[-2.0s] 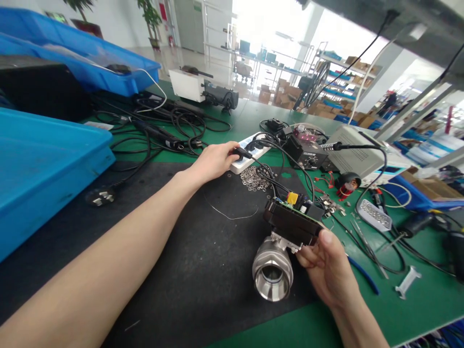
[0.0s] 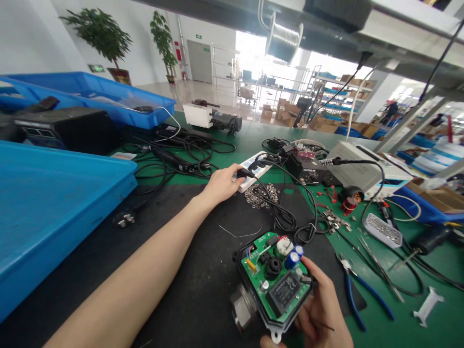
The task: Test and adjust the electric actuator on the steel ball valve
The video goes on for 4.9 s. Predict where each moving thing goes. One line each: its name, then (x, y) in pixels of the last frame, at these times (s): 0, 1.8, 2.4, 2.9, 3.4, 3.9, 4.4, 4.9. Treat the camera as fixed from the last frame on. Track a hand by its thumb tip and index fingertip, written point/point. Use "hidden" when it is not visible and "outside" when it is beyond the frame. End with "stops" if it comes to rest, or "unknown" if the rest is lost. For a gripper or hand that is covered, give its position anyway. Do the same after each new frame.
thin metal hex key: (323, 325) hidden hidden (351, 297) (312, 290) (325, 263) (305, 247) (292, 228)
left hand: (244, 179)/(243, 170) (287, 330)/(243, 236) (284, 332)/(249, 243) (282, 330)/(248, 242) (282, 331)/(252, 243) (284, 332)/(254, 244) (285, 333)/(254, 243) (285, 331)/(258, 243)
right hand: (263, 332)/(296, 258) (290, 324)/(301, 258) unknown

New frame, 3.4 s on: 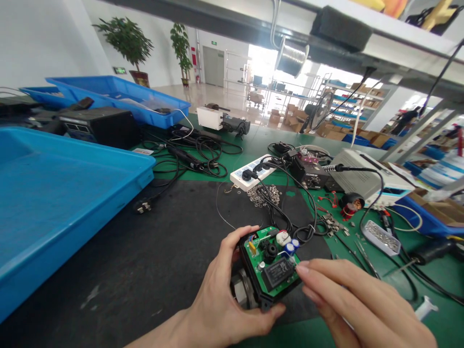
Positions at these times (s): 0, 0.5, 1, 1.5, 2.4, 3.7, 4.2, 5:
thin metal hex key: (299, 266) (311, 246) (296, 232) (286, 217) (280, 217) (300, 233) (301, 253) (299, 265)
left hand: (274, 307)/(253, 231) (275, 307)/(254, 232) (276, 308)/(255, 231) (276, 306)/(258, 231) (274, 307)/(245, 225) (274, 307)/(248, 227) stops
right hand: (319, 281)/(296, 275) (310, 254)/(301, 253) (292, 239)/(283, 241) (279, 224)/(275, 218) (274, 218)/(275, 219) (295, 236)/(298, 235) (301, 263)/(305, 260) (313, 282)/(308, 282)

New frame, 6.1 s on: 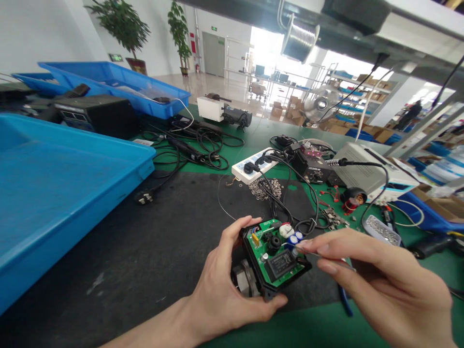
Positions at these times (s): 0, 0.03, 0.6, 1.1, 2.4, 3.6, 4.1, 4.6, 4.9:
thin metal hex key: (320, 256) (320, 256) (301, 217) (271, 210) (274, 215) (325, 269) (328, 278) (328, 290) (327, 294)
left hand: (276, 295)/(251, 219) (276, 295)/(251, 219) (278, 299)/(250, 220) (278, 303)/(251, 221) (278, 306)/(250, 221) (277, 298)/(253, 220) stops
right hand: (321, 263)/(320, 259) (320, 262)/(320, 258) (295, 221)/(297, 215) (266, 211)/(268, 205) (268, 208)/(273, 216) (322, 269)/(318, 270) (327, 274)/(327, 282) (334, 289)/(324, 292) (330, 290)/(321, 291)

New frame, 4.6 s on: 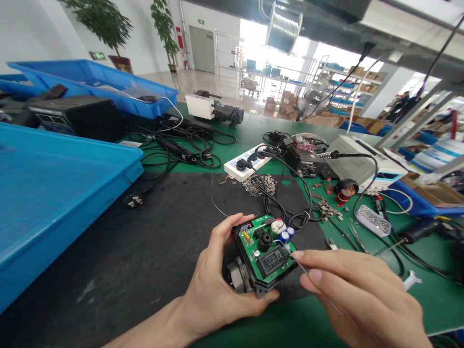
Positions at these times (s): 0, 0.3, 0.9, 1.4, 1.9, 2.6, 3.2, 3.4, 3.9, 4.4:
thin metal hex key: (313, 280) (313, 284) (314, 273) (311, 266) (315, 266) (309, 260) (309, 246) (308, 249) (316, 282) (317, 294)
right hand: (319, 279)/(310, 282) (317, 280)/(308, 281) (314, 271)/(310, 273) (312, 269)/(310, 270) (306, 267)/(307, 266) (306, 260)/(307, 262) (300, 251)/(302, 245) (301, 252)/(301, 248) (314, 275)/(312, 281) (320, 283)/(318, 292)

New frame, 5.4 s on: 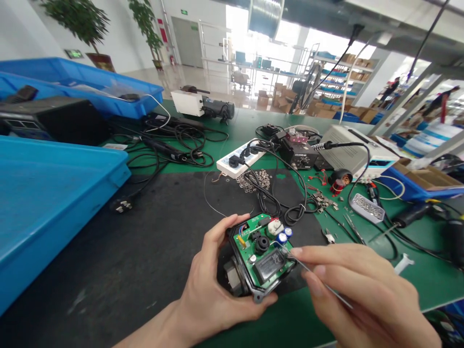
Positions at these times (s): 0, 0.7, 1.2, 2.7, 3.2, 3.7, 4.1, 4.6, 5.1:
steel ball valve with electric actuator: (260, 255) (259, 255) (262, 263) (260, 262) (260, 256) (259, 251) (275, 273) hidden hidden
thin metal hex key: (319, 278) (311, 254) (290, 217) (309, 232) (291, 244) (289, 253) stops
left hand: (267, 293)/(236, 218) (268, 291)/(235, 218) (270, 302)/(237, 222) (271, 310)/(232, 221) (261, 281)/(237, 219) (266, 290)/(227, 216) (228, 249)/(234, 208) (243, 161)/(241, 157) (239, 156)/(242, 154)
right hand: (317, 275)/(315, 285) (303, 257)/(305, 257) (280, 221)/(284, 226) (315, 243)/(312, 237) (302, 266)/(289, 258) (280, 290)/(301, 242) (300, 245)/(277, 234) unknown

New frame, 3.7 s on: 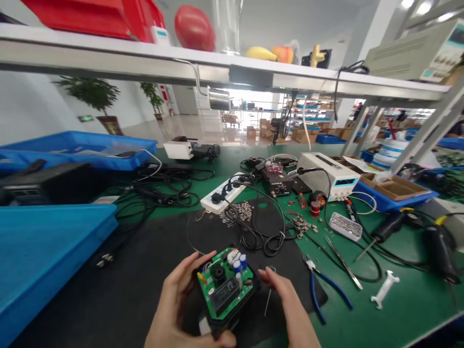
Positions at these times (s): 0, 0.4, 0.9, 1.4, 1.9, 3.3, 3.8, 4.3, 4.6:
steel ball valve with electric actuator: (225, 290) (237, 312) hidden hidden hidden (241, 261) (241, 265) stops
black actuator power plug with cord: (217, 197) (217, 197) (217, 196) (216, 192) (180, 229) (177, 258) stops
left hand: (231, 334)/(195, 258) (191, 292)/(201, 249) (221, 199)/(220, 195) (217, 194)/(220, 192) (189, 228)/(194, 221) (233, 252)/(237, 236) (234, 256)/(238, 237) (235, 257)/(236, 237) (234, 252)/(236, 240)
right hand: (250, 333)/(264, 274) (258, 277)/(244, 269) unknown

